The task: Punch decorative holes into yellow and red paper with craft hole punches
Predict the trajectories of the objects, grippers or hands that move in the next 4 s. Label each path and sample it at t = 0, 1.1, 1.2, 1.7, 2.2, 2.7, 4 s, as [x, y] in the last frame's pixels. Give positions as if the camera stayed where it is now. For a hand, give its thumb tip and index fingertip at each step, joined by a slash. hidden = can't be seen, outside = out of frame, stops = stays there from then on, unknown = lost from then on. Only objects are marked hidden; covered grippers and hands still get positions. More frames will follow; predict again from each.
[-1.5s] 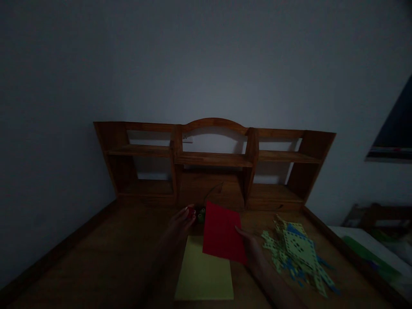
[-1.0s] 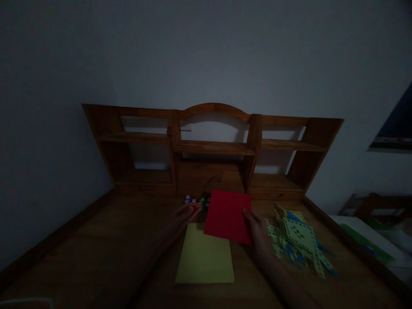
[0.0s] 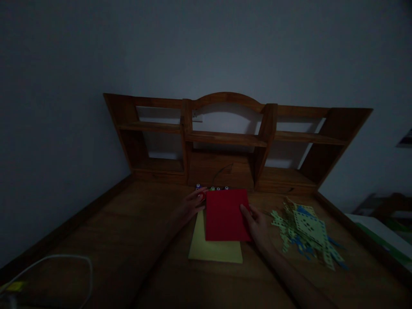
red paper sheet: [227, 215] [227, 216] [227, 217] [227, 219] [228, 225] [228, 226] [228, 228]
left hand: [201, 196]/[205, 189] [204, 200]/[207, 191] [205, 200]/[208, 193] [209, 203]/[210, 195] [210, 203]/[209, 196] [210, 205]/[211, 198] [209, 206]/[210, 201]
right hand: [244, 207]/[238, 206] [243, 207]/[238, 209] [243, 208]/[238, 209] [239, 210]/[235, 209] [236, 212]/[234, 215] stops

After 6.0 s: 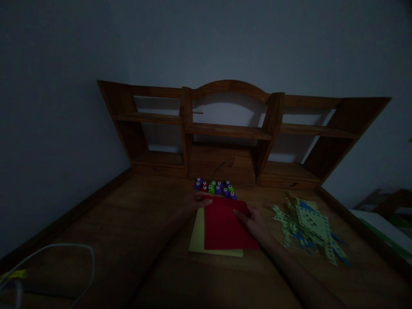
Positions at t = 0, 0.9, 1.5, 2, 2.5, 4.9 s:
red craft hole punch: [207, 199] [207, 199] [205, 197] [201, 193] [196, 190] hidden
left hand: [212, 201]/[212, 196] [211, 200]/[211, 196] [207, 193]/[208, 192] [201, 188]/[204, 190] [194, 183]/[202, 190] unknown

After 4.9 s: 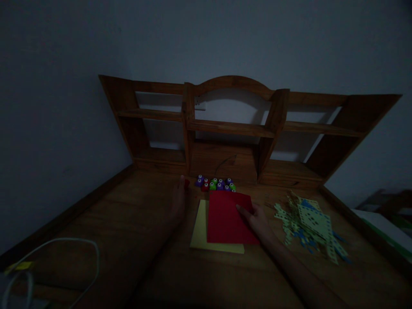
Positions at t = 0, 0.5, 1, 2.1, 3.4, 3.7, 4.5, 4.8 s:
purple craft hole punch: [199, 183] [199, 183] [199, 183] [199, 183] [199, 183] [197, 169] [202, 191] [203, 187]

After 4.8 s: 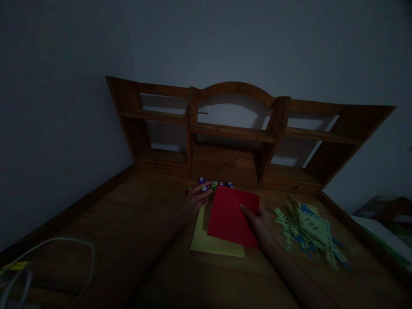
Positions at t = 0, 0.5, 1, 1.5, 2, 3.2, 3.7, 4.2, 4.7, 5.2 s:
purple craft hole punch: [205, 190] [208, 192] [209, 194] [211, 194] [212, 196] [211, 197] [211, 197] [210, 197] [208, 194] [204, 190]
left hand: [210, 191]/[212, 184] [212, 193]/[214, 187] [212, 194]/[215, 190] [211, 192]/[215, 190] [214, 199]/[216, 192] [217, 200]/[218, 198] unknown

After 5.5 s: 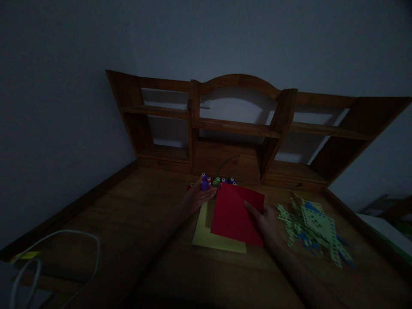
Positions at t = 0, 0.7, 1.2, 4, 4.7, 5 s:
left hand: [202, 179]/[210, 184] [201, 178]/[210, 181] [198, 177]/[209, 182] [199, 182]/[199, 189] [203, 180]/[206, 183] [202, 179]/[205, 184]

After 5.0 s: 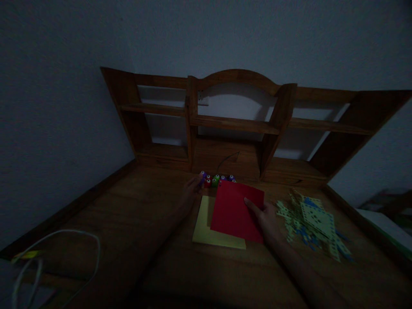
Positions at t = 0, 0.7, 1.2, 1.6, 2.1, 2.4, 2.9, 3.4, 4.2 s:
red paper sheet: [238, 210] [239, 210] [238, 208] [245, 202] [245, 199] [244, 200] [238, 204] [236, 206] [235, 209]
purple craft hole punch: [202, 181] [201, 182] [202, 182] [202, 182] [202, 181] [202, 181] [208, 187] stops
left hand: [201, 177]/[205, 182] [201, 177]/[204, 183] [202, 178]/[205, 182] [201, 176]/[204, 182] [201, 177]/[205, 181] [201, 177]/[204, 182] [211, 182]/[211, 189] [214, 187]/[212, 187] [211, 184]/[211, 191]

